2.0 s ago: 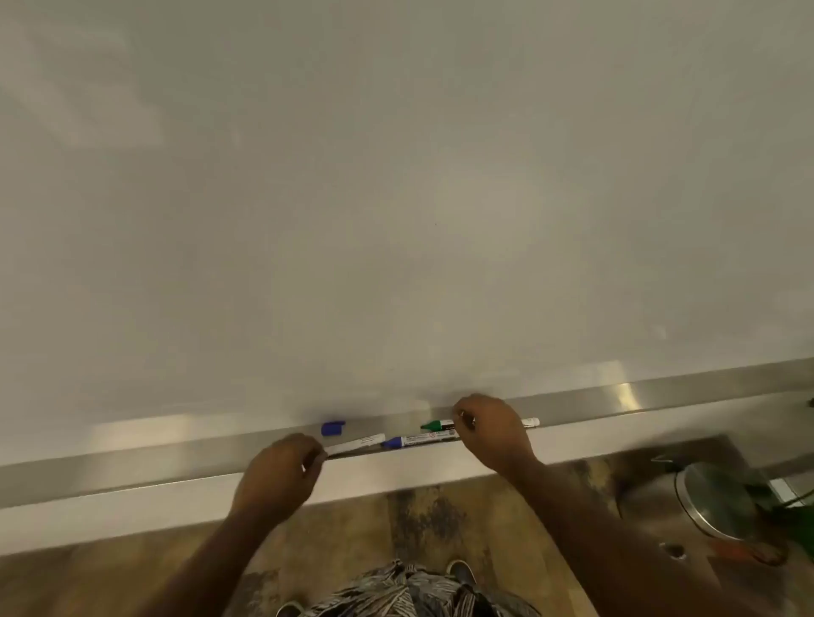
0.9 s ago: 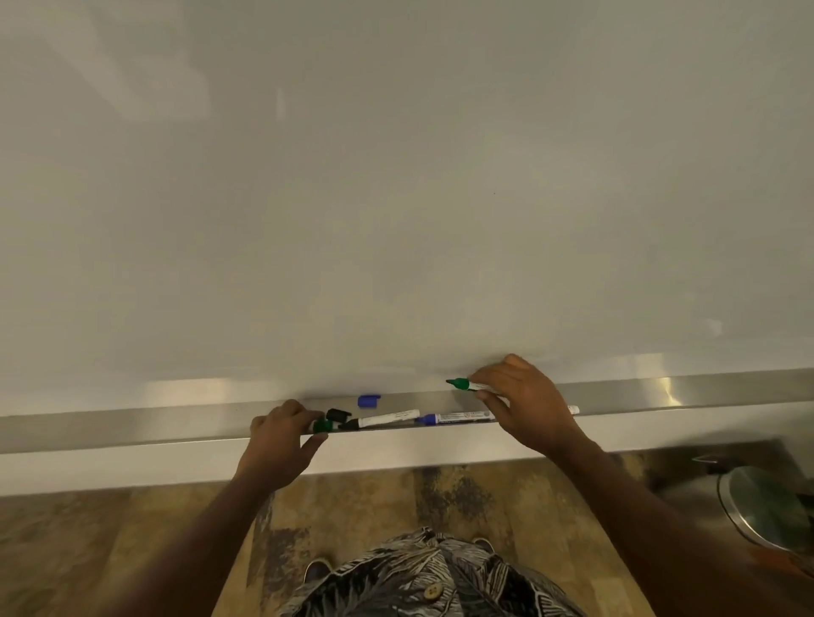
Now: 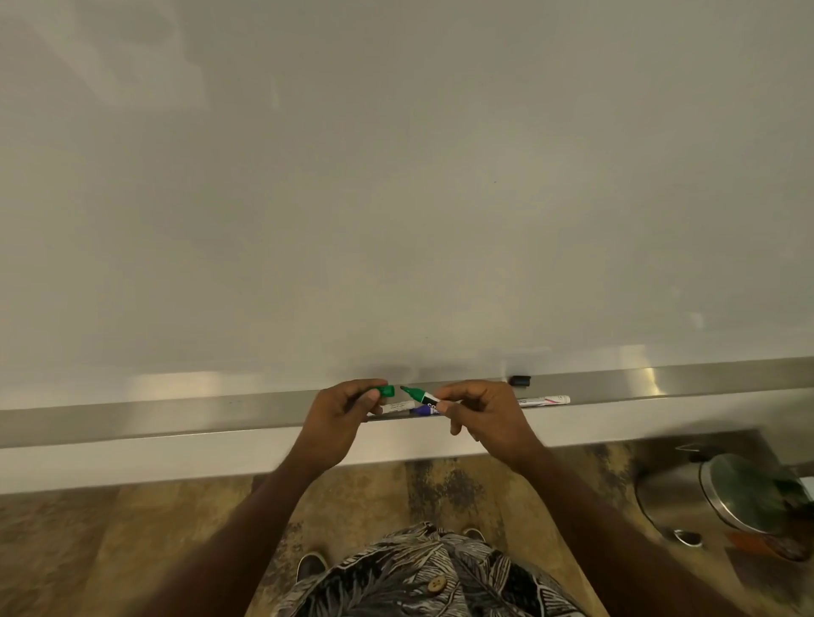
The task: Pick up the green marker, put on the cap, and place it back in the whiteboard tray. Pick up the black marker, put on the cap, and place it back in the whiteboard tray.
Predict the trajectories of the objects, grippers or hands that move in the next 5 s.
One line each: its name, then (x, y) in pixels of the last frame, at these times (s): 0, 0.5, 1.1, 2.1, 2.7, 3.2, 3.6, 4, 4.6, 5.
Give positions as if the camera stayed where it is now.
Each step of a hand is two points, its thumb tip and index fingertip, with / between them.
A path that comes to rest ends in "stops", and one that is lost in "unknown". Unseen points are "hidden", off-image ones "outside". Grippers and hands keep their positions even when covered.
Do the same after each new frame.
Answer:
green marker: (435, 401) (442, 401) (440, 427) (473, 394) (489, 399) stops
green marker cap: (384, 391) (410, 396) (412, 428) (445, 393) stops
black marker cap: (519, 380) (519, 380) (519, 380) hidden (522, 381) (490, 380) (479, 380) (450, 385) (430, 381) (445, 381)
left hand: (372, 394)/(386, 382) (392, 391)/(407, 388) (399, 426)/(409, 421) (382, 486)/(386, 477) (386, 479)/(393, 473) (434, 403)/(440, 405) (472, 382)/(476, 381) (440, 387)/(445, 382) (417, 380)/(421, 372) (430, 382)/(436, 372)
right hand: (442, 403)/(434, 393) (434, 409)/(431, 397) (428, 430)/(429, 426) (483, 386)/(477, 384) (505, 376)/(533, 394) (479, 384)/(492, 383) (476, 400)/(490, 379) (525, 412)/(533, 396) (526, 405)/(532, 396) (493, 387)/(493, 375)

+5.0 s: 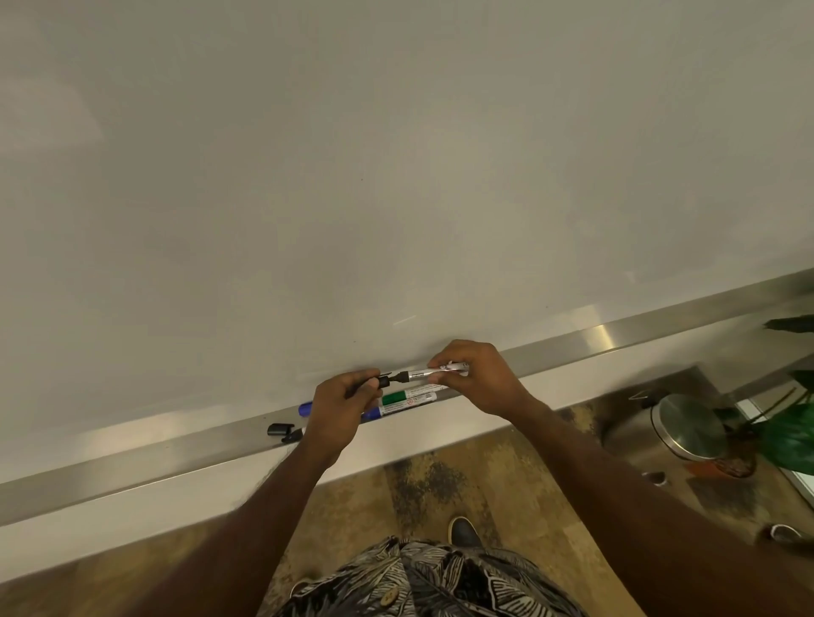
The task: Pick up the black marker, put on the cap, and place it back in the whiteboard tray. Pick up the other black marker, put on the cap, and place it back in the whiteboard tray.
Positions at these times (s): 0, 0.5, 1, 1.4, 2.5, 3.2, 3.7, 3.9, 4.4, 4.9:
black marker with red print: (429, 371) (417, 375) (411, 376) (412, 383) (397, 383) stops
black marker with white barrel: (295, 435) (295, 435) (295, 435) (295, 435) (299, 435) (281, 421) (323, 399) (328, 393) stops
black marker cap: (280, 430) (280, 430) (280, 430) (280, 430) (282, 430) (247, 433) (288, 403) (299, 395) (306, 400) (321, 394)
left hand: (370, 384)/(376, 373) (375, 376)/(380, 367) (359, 379)/(358, 373) (328, 428)/(330, 431) (268, 433)/(278, 418) (243, 442)/(247, 424) (280, 411)/(286, 395) (289, 403)/(299, 388) (297, 405)/(309, 389) (304, 393)/(320, 388)
right hand: (431, 377)/(430, 365) (418, 370)/(415, 367) (420, 378)/(419, 375) (433, 383)/(428, 378) (350, 409)/(346, 409) (331, 411)/(316, 404) (371, 390)/(361, 388) (376, 384)/(363, 381) (369, 382)/(359, 378) (357, 380)/(360, 395)

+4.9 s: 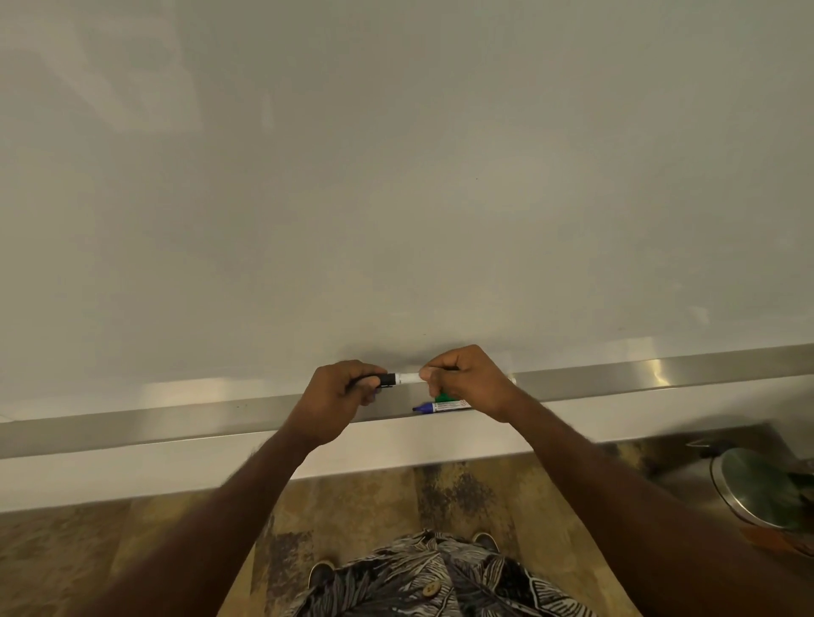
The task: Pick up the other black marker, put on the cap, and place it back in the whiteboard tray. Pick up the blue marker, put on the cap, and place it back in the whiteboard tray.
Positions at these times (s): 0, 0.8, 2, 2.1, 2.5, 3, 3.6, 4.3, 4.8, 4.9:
black marker with white barrel: (410, 378) (385, 403) (379, 410) stops
black marker cap: (385, 380) (354, 409) hidden hidden hidden hidden hidden hidden hidden hidden
blue marker: (446, 406) (446, 406) (446, 406) (446, 402) (449, 401) (447, 397) (447, 397) (451, 394) (460, 381) (455, 385)
blue marker cap: (368, 393) (368, 393) (367, 393) (370, 395) (367, 399) (365, 397) (361, 396) (366, 397) (389, 383) (390, 386)
left hand: (372, 377)/(386, 374) (363, 411)/(365, 404) (351, 401)/(359, 402) (362, 399)/(371, 399) (357, 400)/(370, 400) (357, 401)/(369, 393) (357, 401)/(365, 385) (366, 405)/(371, 386) (388, 392)/(388, 383) (389, 393)/(391, 383)
right hand: (422, 372)/(423, 387) (475, 385)/(471, 389) (449, 402)/(449, 402) (453, 398)/(453, 402) (452, 411)/(453, 396) (449, 409)/(447, 397) (445, 413)/(449, 394) (443, 407)/(450, 396) (452, 392)/(443, 387) (446, 395)/(438, 386)

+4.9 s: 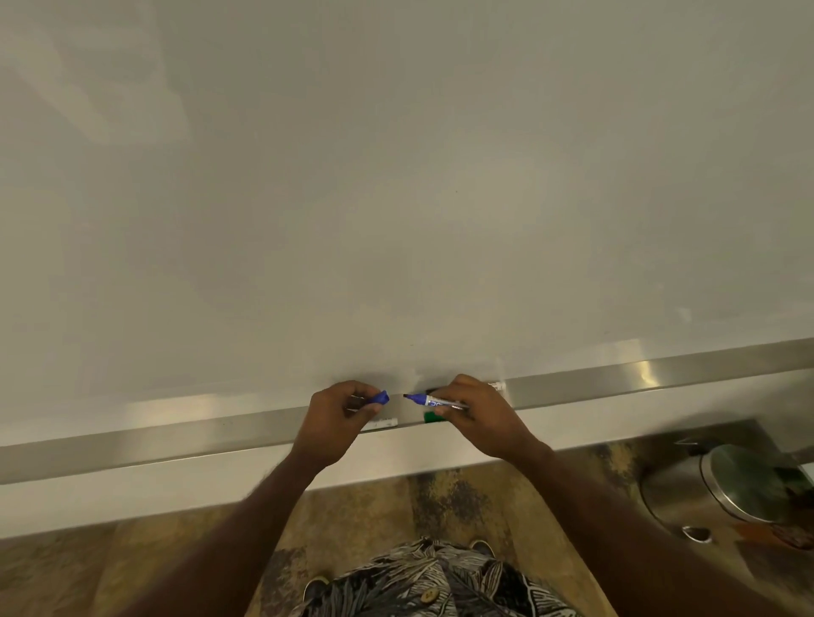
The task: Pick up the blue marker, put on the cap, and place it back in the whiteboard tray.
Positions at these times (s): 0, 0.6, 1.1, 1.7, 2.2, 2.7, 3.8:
black marker with red print: (496, 385) (496, 385) (496, 385) (460, 392) (466, 389) (463, 397) (457, 402)
black marker cap: hidden hidden hidden (324, 432) (324, 432) (329, 432) (345, 429)
blue marker: (439, 402) (430, 395) (424, 399) (367, 406) (358, 417) (360, 417) (373, 415)
blue marker cap: (379, 398) (384, 395) (398, 398) (335, 405) (325, 421) (328, 422) (341, 420)
left hand: (377, 405)/(379, 395) (380, 399)/(387, 389) (386, 399)/(391, 388) (324, 407)/(330, 396) (312, 424)/(323, 416) (325, 425)/(325, 416) (332, 430)/(330, 412)
right hand: (436, 405)/(427, 397) (428, 399)/(423, 387) (418, 400)/(414, 397) (438, 396)/(436, 392) (490, 396)/(491, 384) (483, 397)/(485, 391) (491, 405)/(488, 392)

